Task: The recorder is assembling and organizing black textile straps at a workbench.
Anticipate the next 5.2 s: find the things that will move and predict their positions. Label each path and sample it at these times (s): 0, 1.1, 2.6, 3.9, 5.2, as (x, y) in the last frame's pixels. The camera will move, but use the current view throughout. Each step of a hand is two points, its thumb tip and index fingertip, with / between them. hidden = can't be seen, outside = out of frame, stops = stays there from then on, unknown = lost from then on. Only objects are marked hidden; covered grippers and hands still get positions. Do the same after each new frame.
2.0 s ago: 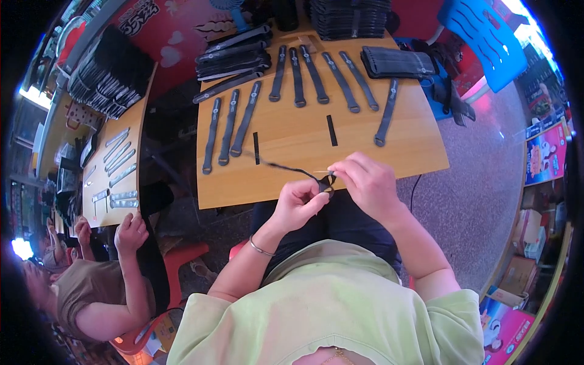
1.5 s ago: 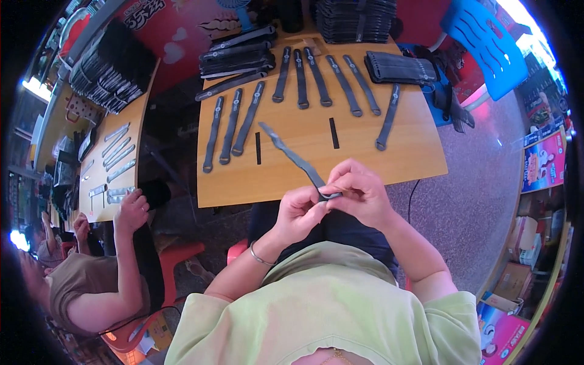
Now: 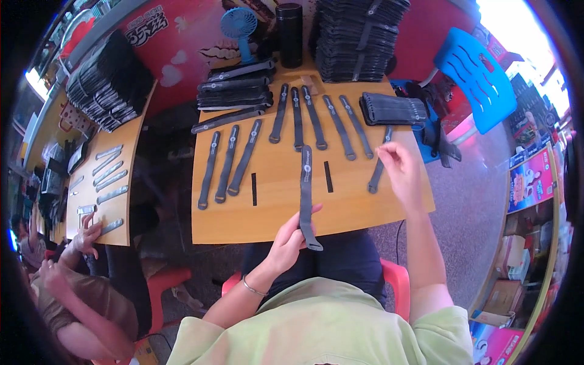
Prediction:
black strap with buckle and white logo: (307, 199) (340, 200) (391, 236) (308, 206) (308, 206)
black strap with buckle and white logo: (307, 196) (341, 195) (490, 167) (398, 173) (398, 173)
left hand: (307, 228)/(321, 204) (333, 236)/(349, 225) (383, 252)/(391, 261) (308, 261)/(312, 255) (318, 297)/(323, 293)
right hand: (388, 146)/(386, 148) (340, 239)/(333, 227) (495, 164)/(489, 156) (331, 276)/(329, 272) (330, 255)/(324, 258)

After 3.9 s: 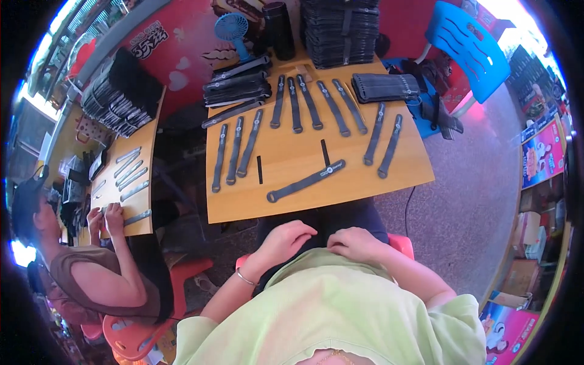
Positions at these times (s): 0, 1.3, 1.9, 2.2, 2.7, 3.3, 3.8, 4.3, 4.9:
black strap with buckle and white logo: (307, 182) (307, 182) (307, 182) (307, 182) (307, 182) (307, 182) (307, 182) (307, 181) (297, 191)
left hand: (311, 233)/(314, 227) (322, 268)/(328, 265) (322, 260)/(328, 254) (321, 256)/(322, 252) (324, 265)/(323, 261) (301, 249)/(300, 245) (297, 229)/(301, 228) (288, 197)/(284, 184) (268, 176)/(259, 166)
right hand: (335, 247)/(334, 245) (330, 225)/(326, 229) (316, 268)/(312, 261) (324, 275)/(321, 272) (334, 280)/(334, 276) (339, 244)/(339, 240) (358, 200)/(355, 201) (342, 167)/(339, 155) (340, 177)/(338, 173)

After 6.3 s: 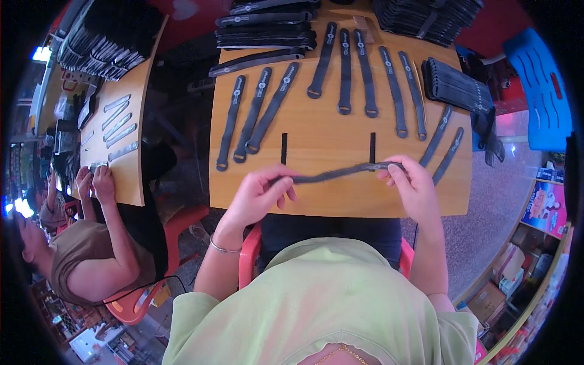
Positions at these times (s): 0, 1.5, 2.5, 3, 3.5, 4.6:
black strap with buckle and white logo: (333, 173) (328, 136) stops
left hand: (291, 181)/(302, 171) (283, 131)/(282, 124) (331, 221)/(334, 214) (328, 260)/(329, 253) (320, 267)/(318, 262) (315, 261)/(325, 256)
right hand: (391, 165)/(387, 164) (378, 134)/(388, 133) (366, 213)/(363, 208) (340, 268)/(337, 256) (336, 271)/(331, 261) (316, 275)/(322, 264)

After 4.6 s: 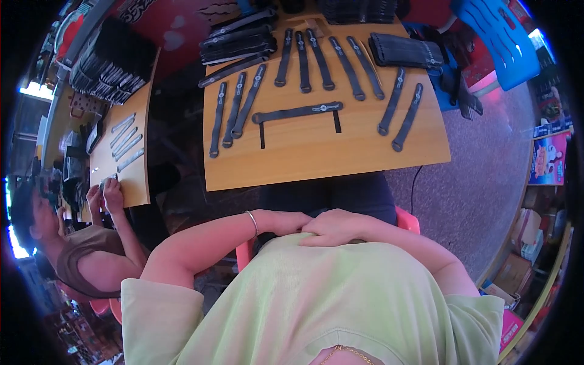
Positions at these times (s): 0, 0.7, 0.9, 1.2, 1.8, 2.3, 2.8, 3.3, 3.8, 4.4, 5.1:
right hand: (308, 243)/(315, 237) (314, 251)/(315, 234) (312, 250)/(311, 233) (311, 249)/(308, 233) (315, 245)/(313, 231) (311, 225)/(312, 211) (308, 245)/(305, 243) (318, 234)/(312, 229) (308, 235)/(305, 228) (324, 253)/(322, 252) (336, 249)/(334, 246)

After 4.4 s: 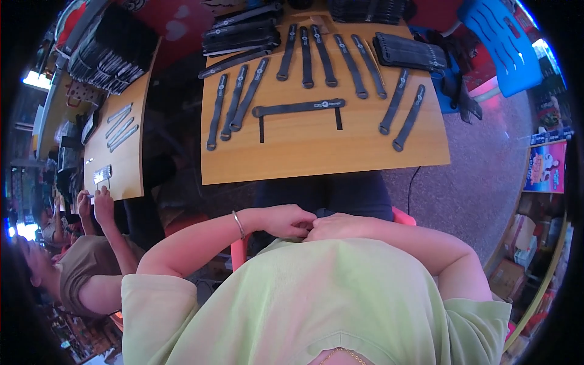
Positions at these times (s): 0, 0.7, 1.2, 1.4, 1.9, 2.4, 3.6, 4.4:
black strap with buckle and white logo: (216, 112) (216, 112) (216, 112) (216, 112) (216, 112) (218, 107) (303, 133) (300, 113)
left hand: (310, 233)/(318, 229) (311, 236)/(309, 232) (303, 214)/(306, 206) (310, 221)/(316, 215) (307, 221)/(317, 220) (218, 120)/(209, 117) (270, 139)/(270, 133) (257, 117)/(258, 112)
right hand: (321, 252)/(318, 250) (333, 248)/(331, 245) (333, 222)/(329, 215) (337, 213)/(335, 207) (327, 169)/(328, 170) (328, 158)/(327, 158) (342, 126)/(340, 122) (350, 110)/(349, 101)

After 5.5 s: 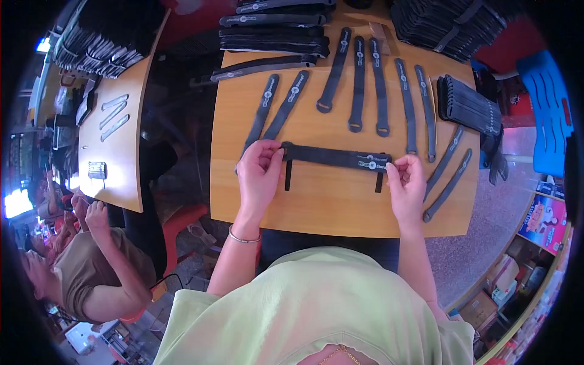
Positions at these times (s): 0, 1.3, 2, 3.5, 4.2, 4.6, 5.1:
left hand: (282, 149)/(280, 144) (282, 149)/(280, 144) (281, 150)/(280, 146) (281, 152)/(281, 146) (318, 178)/(319, 152) (276, 144)/(271, 127) (249, 132)/(241, 121)

